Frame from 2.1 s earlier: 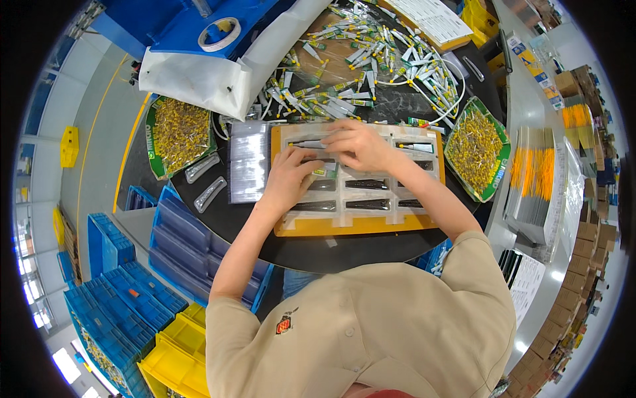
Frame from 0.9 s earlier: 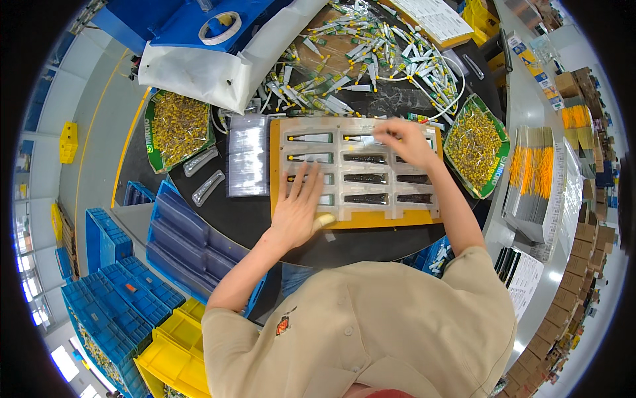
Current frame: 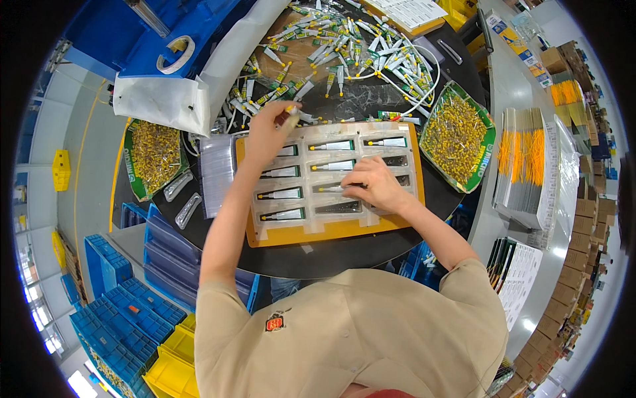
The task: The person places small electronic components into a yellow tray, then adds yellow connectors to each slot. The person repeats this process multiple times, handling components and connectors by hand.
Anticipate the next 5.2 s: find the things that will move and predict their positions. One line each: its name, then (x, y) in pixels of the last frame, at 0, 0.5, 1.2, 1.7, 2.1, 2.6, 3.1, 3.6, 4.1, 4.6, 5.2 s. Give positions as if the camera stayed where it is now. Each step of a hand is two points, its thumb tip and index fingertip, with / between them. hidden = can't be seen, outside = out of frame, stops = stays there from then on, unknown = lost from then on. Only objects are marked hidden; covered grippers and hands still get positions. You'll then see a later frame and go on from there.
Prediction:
bunch of yellow-capped nozzles: hidden hidden hidden hidden hidden hidden hidden hidden (452, 117) (431, 120) (301, 185)
small glue tube: (301, 115) (344, 207) (336, 208) stops
small glue tube: hidden (344, 65) (385, 162) stops
small glue tube: hidden hidden (332, 82) (390, 176) hidden hidden hidden hidden hidden (387, 183) (387, 183)
small glue tube: hidden hidden (307, 91) (396, 200) (394, 201) (391, 202) stops
left hand: (296, 121)/(298, 110) (336, 221)/(344, 212) (308, 99)/(311, 87) (387, 211)/(401, 204) (389, 210)/(403, 188) (389, 194)/(396, 164) (449, 145)/(465, 118) (456, 149)/(466, 117) (442, 139)/(455, 116) (428, 134)/(430, 105) (296, 191)/(297, 187)
right hand: (346, 189)/(345, 183) (343, 77)/(351, 61) (347, 86)/(337, 76) (391, 167)/(391, 163) (419, 133)/(421, 128) (441, 125)/(441, 115) (456, 137)/(456, 128) (471, 136)/(471, 132) (467, 134)/(465, 130) (451, 128)/(449, 124) (310, 187)/(307, 180)

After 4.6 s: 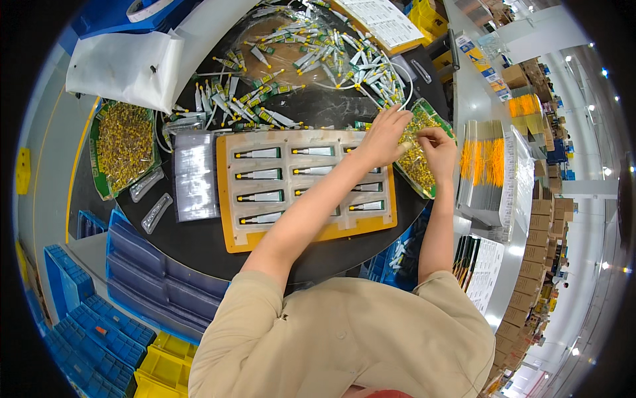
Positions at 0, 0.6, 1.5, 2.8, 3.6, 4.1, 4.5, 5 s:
bunch of yellow-capped nozzles: (407, 129) (286, 187) (268, 168) (290, 158) (253, 190) (259, 218) (247, 223) (257, 166)
left hand: (404, 142)/(407, 116) (281, 194)/(281, 190) (261, 168)/(260, 159) (292, 152)/(301, 155) (255, 196)/(258, 187) (266, 226)/(273, 213) (250, 228)/(253, 215) (257, 174)/(264, 165)
right hand: (423, 137)/(421, 133) (296, 189)/(293, 183) (275, 173)/(274, 168) (375, 163)/(375, 157) (335, 194)/(336, 190) (276, 159)/(279, 155) (315, 176)/(317, 174) (382, 213)/(380, 208)

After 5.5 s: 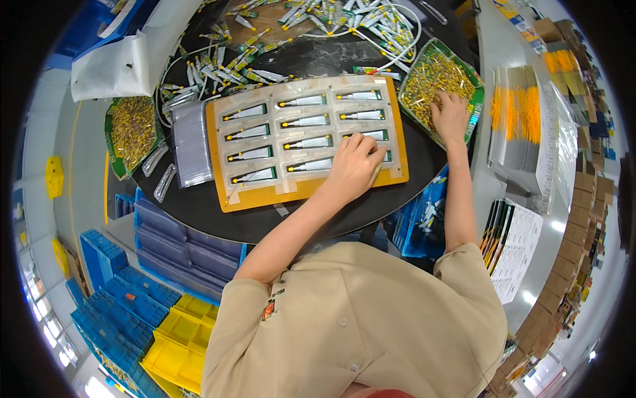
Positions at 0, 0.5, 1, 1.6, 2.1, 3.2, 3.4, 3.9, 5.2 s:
printed backing card: hidden hidden hidden hidden hidden (560, 118) (491, 61) (308, 156) hidden
left hand: (375, 162)/(384, 150) (227, 204)/(220, 195) (260, 209)/(257, 206) (251, 141)/(247, 138) (249, 134)/(246, 130) (311, 187)/(305, 152) (254, 167)/(239, 139) (282, 134)/(274, 105) (282, 260)/(291, 260)
right hand: (434, 103)/(435, 95) (446, 100)/(447, 97) (388, 126)/(387, 125) (379, 152)/(385, 124) (375, 164)/(366, 139) (557, 155)/(561, 137) (533, 173)/(537, 146) (387, 201)/(381, 185) (426, 118)/(430, 105)

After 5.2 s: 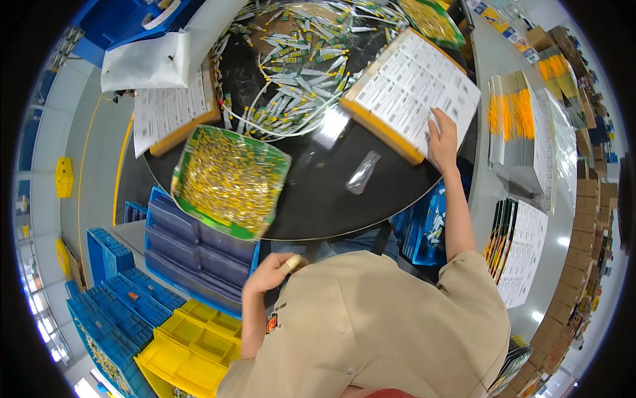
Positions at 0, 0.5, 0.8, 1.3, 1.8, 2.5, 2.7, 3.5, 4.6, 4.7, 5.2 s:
yellow slotted tray: (181, 111) (328, 141) stops
printed card of glue tubes: (167, 107) (335, 154) (320, 154) (472, 165) (516, 263) (524, 225) stops
stack of clear plastic blisters: hidden (222, 123) (222, 123) (222, 123) (217, 124) (269, 167) (266, 153) (270, 199) (332, 175) (327, 175) (373, 141)
left hand: (297, 255)/(305, 258) (186, 207)/(196, 205) (235, 224)/(242, 241) (223, 139)/(220, 122) (208, 133)/(204, 129) (271, 157)/(267, 163) (272, 149)/(270, 157) (281, 192)/(280, 197) (326, 174)/(323, 179) (326, 177)/(323, 181) (359, 144)/(355, 149)
right hand: (429, 123)/(432, 112) (352, 142)/(349, 118) (322, 143)/(333, 116) (517, 172)/(512, 161) (515, 312)/(514, 316) (280, 164)/(284, 150) (278, 116)/(275, 109) (288, 182)/(281, 172) (332, 142)/(334, 137) (334, 154)/(335, 148) (370, 111)/(367, 100)

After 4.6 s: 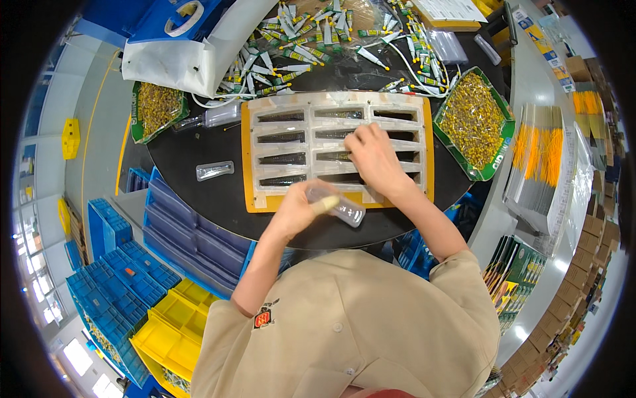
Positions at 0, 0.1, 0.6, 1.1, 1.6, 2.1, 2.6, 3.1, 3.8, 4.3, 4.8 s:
stack of clear plastic blisters: (336, 205) (330, 202) (379, 178) (377, 180) (382, 219) (210, 172) stops
small glue tube: (372, 58) (372, 58) (372, 58) (372, 58) (372, 58) (368, 50) (339, 114) hidden hidden (341, 113) (341, 113)
small glue tube: hidden hidden hidden hidden hidden hidden hidden (287, 102) (283, 117) stops
small glue tube: hidden hidden hidden hidden hidden hidden (296, 69) (290, 138) (284, 137) stops
small glue tube: hidden hidden hidden hidden hidden hidden hidden hidden (282, 105) (272, 158) (272, 158)
small glue tube: hidden hidden hidden hidden hidden hidden hidden hidden (267, 70) (289, 180) (285, 181)
small glue tube: hidden hidden hidden hidden hidden hidden hidden hidden (304, 61) (299, 60) (352, 130)
left hand: (332, 190)/(328, 193) (331, 193)/(328, 195) (372, 163)/(367, 165) (378, 168)/(373, 173) (376, 198)/(379, 205) (238, 155)/(229, 149) (283, 72)/(286, 64) (280, 140)/(287, 129) (266, 76)/(270, 69) (285, 188)/(295, 175) (270, 86)/(269, 79)
right hand: (342, 158)/(346, 152) (343, 171)/(345, 164) (391, 125)/(390, 113) (399, 154)/(398, 141) (405, 176)/(405, 171) (366, 55)/(367, 42) (339, 107)/(339, 104) (309, 101)/(304, 94) (305, 114)/(299, 106) (305, 70)/(303, 63) (357, 128)/(357, 124)

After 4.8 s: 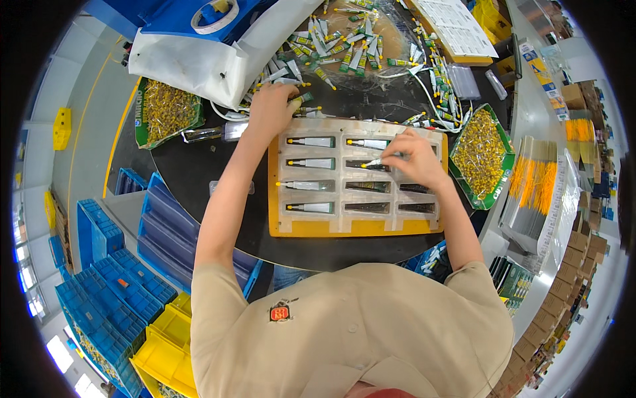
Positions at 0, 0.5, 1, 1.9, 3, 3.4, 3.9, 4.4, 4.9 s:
small glue tube: (306, 185) (306, 185) (306, 185) (320, 185) (313, 184) stops
small glue tube: hidden (315, 67) (372, 186) stops
small glue tube: (298, 99) (350, 135) (374, 208) (369, 207) (369, 207) (369, 207) (369, 207) hidden hidden
small glue tube: hidden hidden hidden hidden (436, 106) (409, 186) hidden hidden hidden
left hand: (296, 105)/(295, 97) (333, 140)/(340, 126) (361, 206)/(366, 199) (291, 194)/(307, 182) (414, 211)/(420, 205) (401, 190)/(410, 162) (418, 213)/(426, 178) (489, 157)/(496, 139) (483, 159)/(492, 140)
right hand: (382, 158)/(382, 154) (319, 77)/(319, 66) (385, 179)/(378, 172) (439, 146)/(429, 140) (444, 109)/(442, 101) (426, 194)/(423, 189) (462, 159)/(459, 141) (481, 155)/(480, 145) (487, 153)/(487, 148)

